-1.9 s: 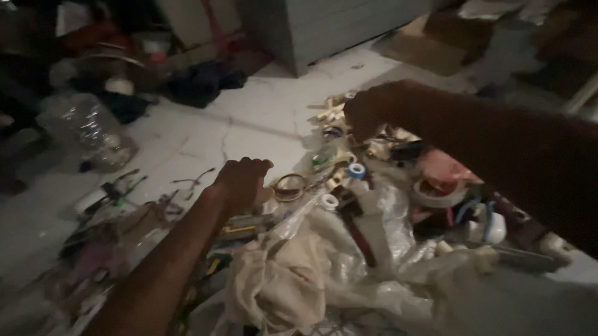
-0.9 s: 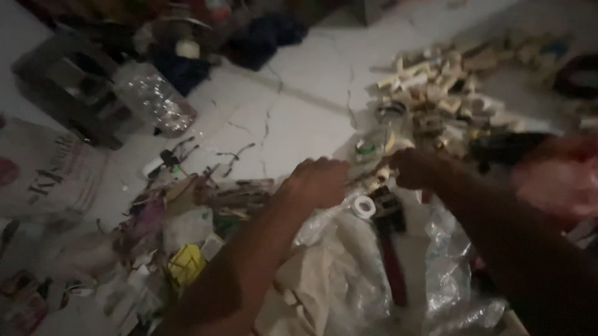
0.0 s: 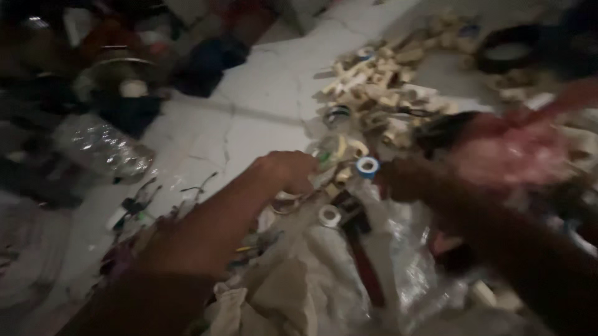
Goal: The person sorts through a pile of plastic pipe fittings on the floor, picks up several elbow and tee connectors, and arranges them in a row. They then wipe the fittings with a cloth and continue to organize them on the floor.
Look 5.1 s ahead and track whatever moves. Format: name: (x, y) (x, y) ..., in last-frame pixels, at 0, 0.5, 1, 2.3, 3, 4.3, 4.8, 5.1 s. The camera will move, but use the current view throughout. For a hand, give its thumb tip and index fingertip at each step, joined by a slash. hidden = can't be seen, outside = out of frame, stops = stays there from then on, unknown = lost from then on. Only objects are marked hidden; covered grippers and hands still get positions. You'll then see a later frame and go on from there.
cream elbow with wide collar: hidden hidden hidden (345, 115) outside hidden hidden hidden
left hand: (308, 192)/(318, 172) (351, 184)/(359, 176) (348, 170)/(351, 159) (342, 127)/(356, 127) outside unknown
right hand: (392, 203)/(385, 188) (436, 168)/(422, 155) (399, 147)/(384, 129) (369, 133)/(368, 108) outside unknown

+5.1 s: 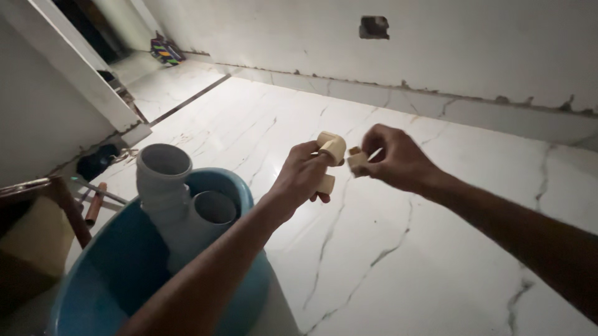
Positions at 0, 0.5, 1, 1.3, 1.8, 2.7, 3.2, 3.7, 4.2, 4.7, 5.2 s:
cream adapter with brass thread: (358, 162) (494, 159) outside outside outside (455, 179) (322, 159) (220, 203) (135, 288) outside outside
cream elbow with wide collar: (332, 147) (447, 130) (582, 85) outside (555, 142) (415, 193) (306, 155) (200, 203) (106, 299) outside outside
small cream elbow fitting: (325, 184) (424, 165) (542, 121) (574, 130) hidden hidden (312, 185) (208, 238) (123, 335) outside outside
blue plastic tub holding grey pipes: (154, 266) (154, 266) (154, 266) (154, 266) (154, 266) (154, 266) (154, 266) (154, 266) (197, 291) (153, 271) (167, 226)
left hand: (329, 157)/(336, 161) (441, 139)/(444, 135) (569, 91)/(562, 86) outside/(597, 95) (536, 146)/(539, 154) (400, 196)/(399, 196) (311, 167)/(316, 172) (202, 218)/(213, 212) (116, 309)/(142, 296) outside outside
right hand: (355, 171)/(366, 152) (485, 161)/(484, 143) outside outside outside (450, 183)/(458, 168) (316, 173)/(324, 144) (221, 217)/(215, 188) outside (194, 284)/(198, 285) (231, 234)/(199, 207)

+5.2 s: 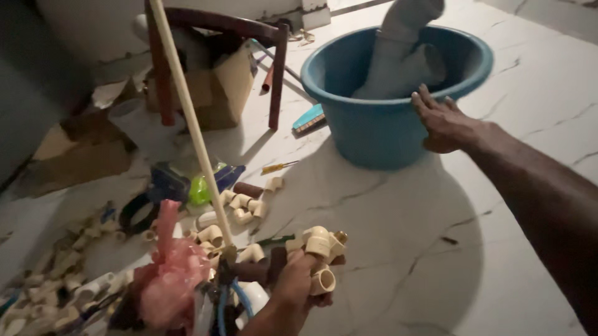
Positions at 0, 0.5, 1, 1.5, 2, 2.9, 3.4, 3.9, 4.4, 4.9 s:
cream adapter with brass thread: (336, 243) (397, 260) (381, 254) (406, 155) (411, 162) (498, 181) (465, 220) (427, 215) (421, 209) (428, 209)
cream elbow with wide collar: (318, 241) (372, 251) (346, 258) (350, 158) (358, 163) (434, 177) (411, 209) (382, 227) (388, 228) (396, 219)
small cream elbow fitting: (322, 281) (376, 288) (356, 299) (356, 189) (362, 193) (435, 213) (406, 242) (378, 251) (380, 246) (381, 240)
blue plastic tub holding grey pipes: (394, 93) (392, 91) (407, 74) (437, 84) (597, 98) outside hidden hidden hidden hidden
left hand: (322, 246)/(335, 241) (373, 261)/(389, 250) (352, 257)/(364, 245) (349, 174)/(352, 170) (365, 172)/(367, 173) (439, 188)/(445, 182) (414, 218)/(420, 214) (385, 233)/(381, 231) (386, 232)/(383, 232) (389, 225)/(388, 222)
right hand: (434, 138)/(410, 92) (450, 172)/(434, 144) (420, 114)/(423, 89) (423, 116)/(443, 118) (565, 130)/(590, 131) outside (441, 223)/(419, 213) (413, 223)/(414, 213) (413, 221)/(410, 200) (399, 229)/(394, 210)

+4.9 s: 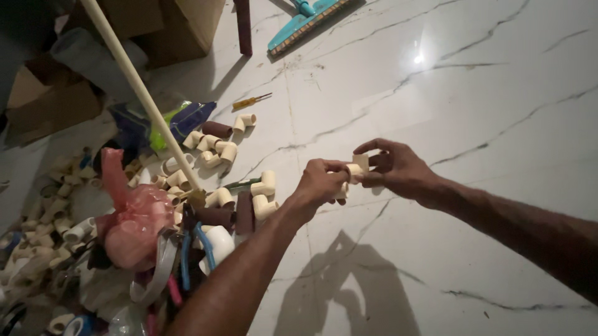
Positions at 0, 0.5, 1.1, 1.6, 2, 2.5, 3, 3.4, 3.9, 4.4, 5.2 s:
cream elbow with wide collar: (359, 166) (382, 196) (381, 248) (409, 262) (409, 262) (409, 262) (400, 222) (394, 192) (485, 85) (400, 211) (423, 213)
small cream elbow fitting: (341, 190) (338, 171) (338, 176) (333, 198) (336, 201) (345, 195) (330, 202) (340, 186) (360, 189) (366, 176) (368, 206)
left hand: (348, 173)/(351, 169) (337, 165)/(340, 158) (341, 182)/(343, 168) (331, 201)/(342, 191) (333, 204)/(344, 195) (337, 197)/(350, 190) (331, 202)/(341, 193) (337, 188)/(348, 178) (355, 190)/(367, 180) (360, 182)/(371, 170) (370, 215)/(373, 204)
right hand: (358, 179)/(357, 155) (382, 198)/(377, 184) (383, 241)/(377, 246) (431, 246)/(403, 243) (444, 206)/(439, 192) (425, 244)/(413, 216) (473, 109)/(462, 101) (394, 195)/(388, 184) (460, 102)/(456, 91) (406, 214)/(402, 206) (426, 207)/(432, 198)

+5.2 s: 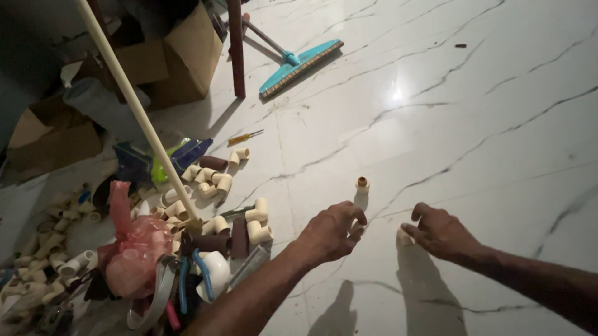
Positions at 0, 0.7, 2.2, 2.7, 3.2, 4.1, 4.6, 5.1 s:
small cream elbow fitting: (356, 228) (347, 231) (393, 226) (393, 228) (392, 230) stops
left hand: (358, 235)/(360, 226) (351, 237)/(354, 234) (394, 237)/(388, 215) (389, 242)/(388, 219) (389, 241)/(388, 221) (287, 235)/(297, 200) (197, 265)/(194, 236) (64, 264)/(65, 229)
right hand: (408, 230)/(414, 222) (413, 229)/(395, 216) (407, 236)/(399, 215) (407, 237)/(399, 213) (407, 241)/(400, 219) (408, 239)/(389, 193) (283, 227)/(266, 208) (258, 215)/(244, 203)

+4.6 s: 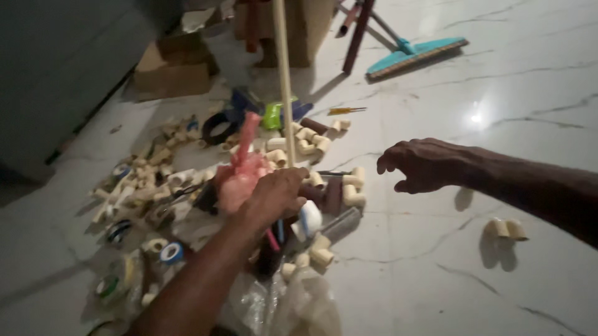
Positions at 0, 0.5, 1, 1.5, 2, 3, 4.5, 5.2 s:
large cream elbow fitting: (355, 177) (355, 177) (355, 177) (352, 179) (349, 180) (407, 155) (479, 285) (480, 292)
large cream elbow fitting: (353, 196) (353, 196) (353, 196) (358, 195) (355, 182) (348, 148) (443, 284) (457, 278)
left hand: (303, 202)/(305, 177) (210, 164)/(219, 135) (274, 183)/(275, 176) (351, 194)/(342, 186) (357, 214)/(343, 186) (339, 148)/(350, 136) (437, 285)/(444, 265) (455, 289)/(457, 268)
right hand: (401, 190)/(384, 169) (364, 176)/(349, 162) (365, 184)/(342, 179) (365, 186)/(347, 180) (349, 187)/(335, 173) (410, 142)/(396, 143) (501, 291)/(466, 264) (499, 295)/(471, 275)

